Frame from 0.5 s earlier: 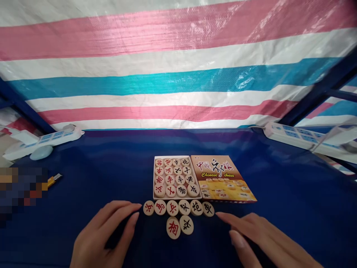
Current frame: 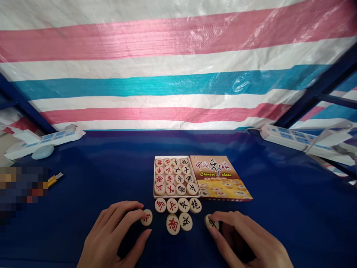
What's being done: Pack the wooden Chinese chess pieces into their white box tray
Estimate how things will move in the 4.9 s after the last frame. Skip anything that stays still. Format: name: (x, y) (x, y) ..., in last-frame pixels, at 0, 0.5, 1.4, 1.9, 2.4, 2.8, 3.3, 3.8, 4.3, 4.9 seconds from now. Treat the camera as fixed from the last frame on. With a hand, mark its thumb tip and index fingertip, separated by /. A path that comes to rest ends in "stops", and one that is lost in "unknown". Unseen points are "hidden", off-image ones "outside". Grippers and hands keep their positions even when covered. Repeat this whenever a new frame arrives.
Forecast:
red soldier (兵) wooden chess piece: (146, 217) (142, 222) (171, 179) (171, 184) (173, 183) (173, 182) (172, 185) (172, 184) (171, 188) (172, 188)
black chariot (車) wooden chess piece: hidden hidden (184, 179) (183, 182) (185, 184) (185, 183) (184, 187) (181, 183) (181, 188) (183, 188)
left hand: (143, 227)/(145, 209) (134, 227)/(136, 211) (167, 184)/(171, 174) (169, 189)/(171, 179) (170, 189)/(170, 179) (170, 188)/(170, 178) (170, 192)/(170, 181) (169, 186)/(171, 178) (166, 185)/(171, 183) (161, 178)/(167, 179)

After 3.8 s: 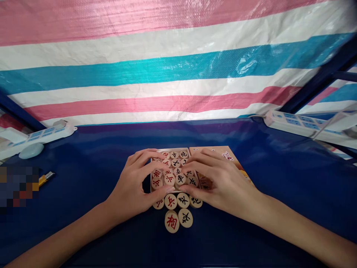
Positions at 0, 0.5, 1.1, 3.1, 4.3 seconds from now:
red elephant (相) wooden chess piece: (172, 221) (172, 221) (172, 221) (168, 215) (171, 179)
black soldier (卒) wooden chess piece: (186, 218) (186, 218) (186, 218) (208, 221) (185, 178)
left hand: (167, 181)/(169, 173) (164, 180)/(169, 178) (157, 173)/(164, 174) (160, 212)/(162, 202) (166, 182)/(168, 173)
right hand: (184, 186)/(184, 175) (187, 186)/(180, 180) (191, 184)/(187, 183) (216, 226)/(212, 207) (194, 185)/(186, 171)

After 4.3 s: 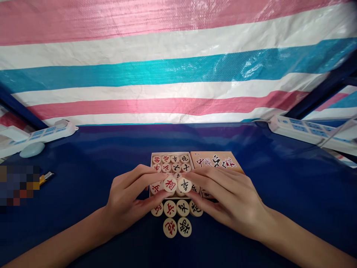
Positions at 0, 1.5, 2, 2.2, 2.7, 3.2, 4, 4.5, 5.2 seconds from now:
red elephant (相) wooden chess piece: (170, 185) (170, 186) (170, 185) (170, 185) (170, 184) (161, 170) (157, 177) stops
black soldier (卒) wooden chess piece: (185, 185) (184, 187) (184, 186) (183, 185) (184, 184) (188, 173) (189, 177) stops
left hand: (165, 188)/(168, 180) (170, 194)/(170, 182) (167, 192)/(168, 181) (168, 192)/(169, 181) (168, 191)/(167, 179) (158, 176)/(160, 166) (155, 176)/(164, 173) (155, 177)/(165, 176) (154, 190)/(156, 195)
right hand: (194, 192)/(186, 178) (192, 195)/(186, 179) (191, 195)/(186, 179) (191, 194)/(186, 178) (192, 193)/(184, 176) (195, 183)/(188, 168) (197, 180)/(182, 174) (197, 182)/(185, 174) (205, 194)/(203, 198)

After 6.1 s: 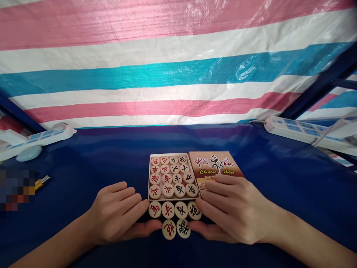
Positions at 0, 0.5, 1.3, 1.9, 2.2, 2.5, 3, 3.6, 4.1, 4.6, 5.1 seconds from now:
red horse (馬) wooden chess piece: (155, 209) (155, 213) (169, 195) (168, 181) (174, 192) (171, 189) (170, 189) (169, 187) (169, 186) stops
black cannon (炮) wooden chess piece: (195, 210) (195, 211) (190, 191) (180, 174) (185, 182) stops
left hand: (158, 220)/(148, 209) (158, 221)/(150, 209) (164, 203)/(169, 189) (165, 188)/(171, 174) (172, 200)/(170, 185) (173, 199)/(169, 184) (173, 201)/(169, 186) (174, 198)/(170, 184) (171, 196)/(169, 183) (169, 193)/(168, 180) (170, 193)/(167, 180)
right hand: (193, 222)/(203, 212) (194, 219)/(202, 210) (196, 200)/(191, 186) (187, 185)/(180, 168) (188, 192)/(185, 177) (188, 196)/(183, 179) (191, 197)/(181, 178) (192, 195)/(183, 178) (187, 195)/(181, 179) (187, 194)/(181, 178) (190, 192)/(182, 179)

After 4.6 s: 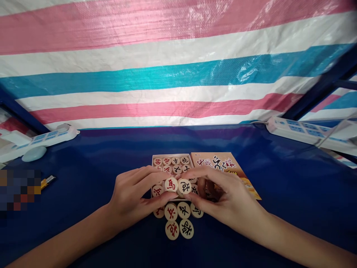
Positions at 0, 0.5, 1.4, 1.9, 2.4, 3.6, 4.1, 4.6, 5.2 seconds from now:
black cannon (炮) wooden chess piece: (185, 186) (186, 186) (186, 176) (182, 176) (181, 179) (181, 179) (181, 179) (181, 179) hidden
red soldier (兵) wooden chess piece: (171, 212) (171, 212) (171, 212) (171, 212) (171, 212) (171, 212) (171, 215) (172, 219) (171, 177)
black soldier (卒) wooden chess piece: (184, 210) (184, 210) (184, 210) (184, 210) (184, 210) (184, 210) (187, 213) (192, 218) (185, 176)
left hand: (172, 193)/(170, 180) (172, 193)/(170, 180) (172, 185)/(170, 174) (165, 175)/(170, 172) (160, 171)/(166, 173) unknown
right hand: (189, 194)/(184, 179) (192, 192)/(185, 179) (189, 187)/(182, 173) (188, 181)/(177, 174) (195, 175)/(180, 168) unknown

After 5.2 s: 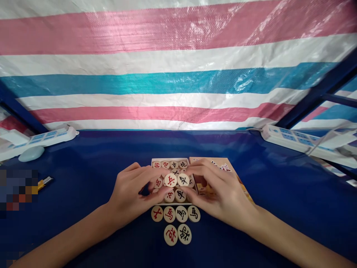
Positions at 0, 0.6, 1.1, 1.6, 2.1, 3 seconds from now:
red soldier (兵) wooden chess piece: (171, 180) (172, 189) (174, 193) (172, 189) (170, 187) (171, 184)
black soldier (卒) wooden chess piece: (184, 180) (185, 188) (187, 189) (184, 187) (183, 187) (184, 184)
left hand: (167, 184)/(170, 174) (167, 193)/(171, 180) (168, 199)/(173, 184) (166, 193)/(172, 181) (165, 191)/(170, 179) (165, 190)/(170, 177)
right hand: (187, 189)/(186, 174) (191, 199)/(189, 183) (189, 201)/(187, 184) (191, 196)/(186, 181) (190, 196)/(187, 183) (190, 192)/(186, 180)

